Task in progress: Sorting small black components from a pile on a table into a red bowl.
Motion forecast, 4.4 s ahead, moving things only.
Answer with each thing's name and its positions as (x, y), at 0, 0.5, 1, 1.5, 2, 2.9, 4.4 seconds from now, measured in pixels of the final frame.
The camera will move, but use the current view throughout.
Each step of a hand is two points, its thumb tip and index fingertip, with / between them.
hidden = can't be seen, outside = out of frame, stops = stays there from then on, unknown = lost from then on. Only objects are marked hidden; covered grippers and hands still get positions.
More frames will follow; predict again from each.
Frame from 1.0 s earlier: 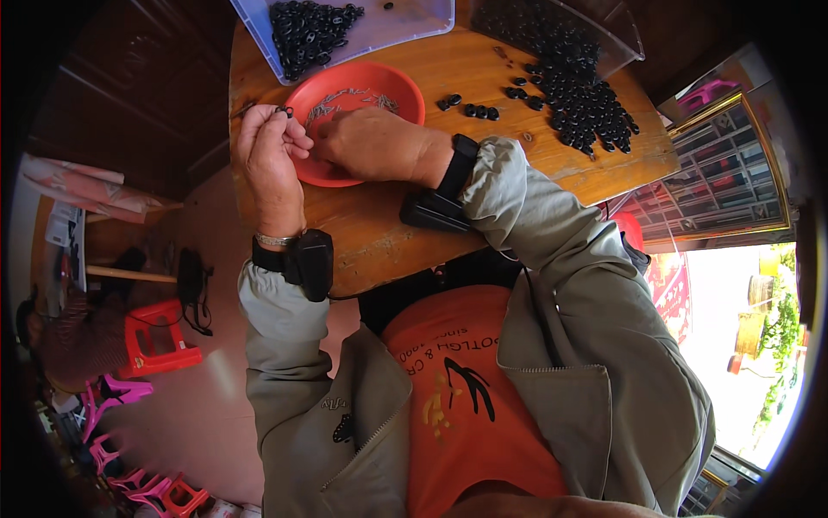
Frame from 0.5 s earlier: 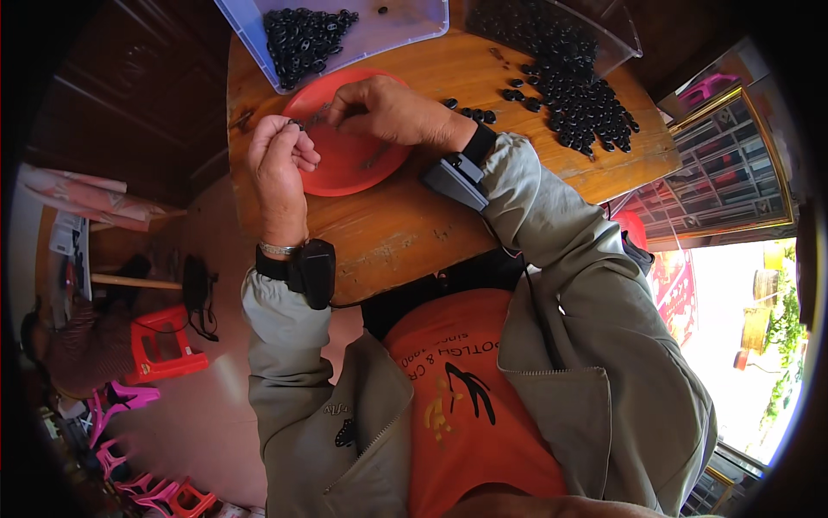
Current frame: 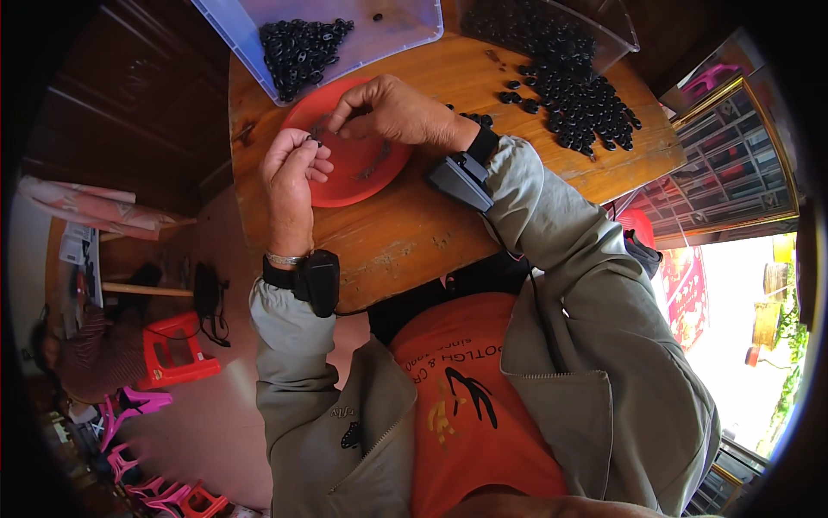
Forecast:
tiny metal spring: (318, 129) (331, 140) (330, 135) (332, 136) (332, 141) (327, 133) (324, 135)
left hand: (309, 140)/(317, 142) (318, 140)/(330, 141) (319, 141)/(330, 128) (326, 145)/(333, 131) (324, 142)/(330, 143) (326, 144)/(329, 150) (319, 144)/(326, 147)
right hand: (346, 137)/(336, 131) (344, 146)/(337, 138) (344, 132)/(337, 125) (346, 128)/(338, 126) (342, 124)/(337, 120) (344, 129)/(330, 123) (368, 87)/(367, 78)

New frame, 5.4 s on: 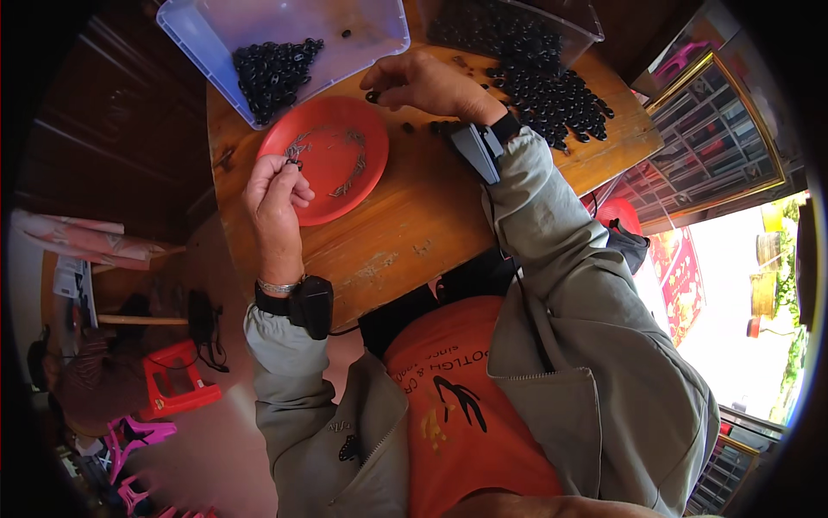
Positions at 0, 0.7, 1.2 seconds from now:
black oval plastic shell: (373, 96) (321, 135) (320, 138)
left hand: (288, 165)/(297, 168) (287, 165)/(305, 153) (288, 165)/(300, 162)
right hand: (382, 103)/(367, 89) (335, 147)/(319, 133) (332, 141)/(316, 134)

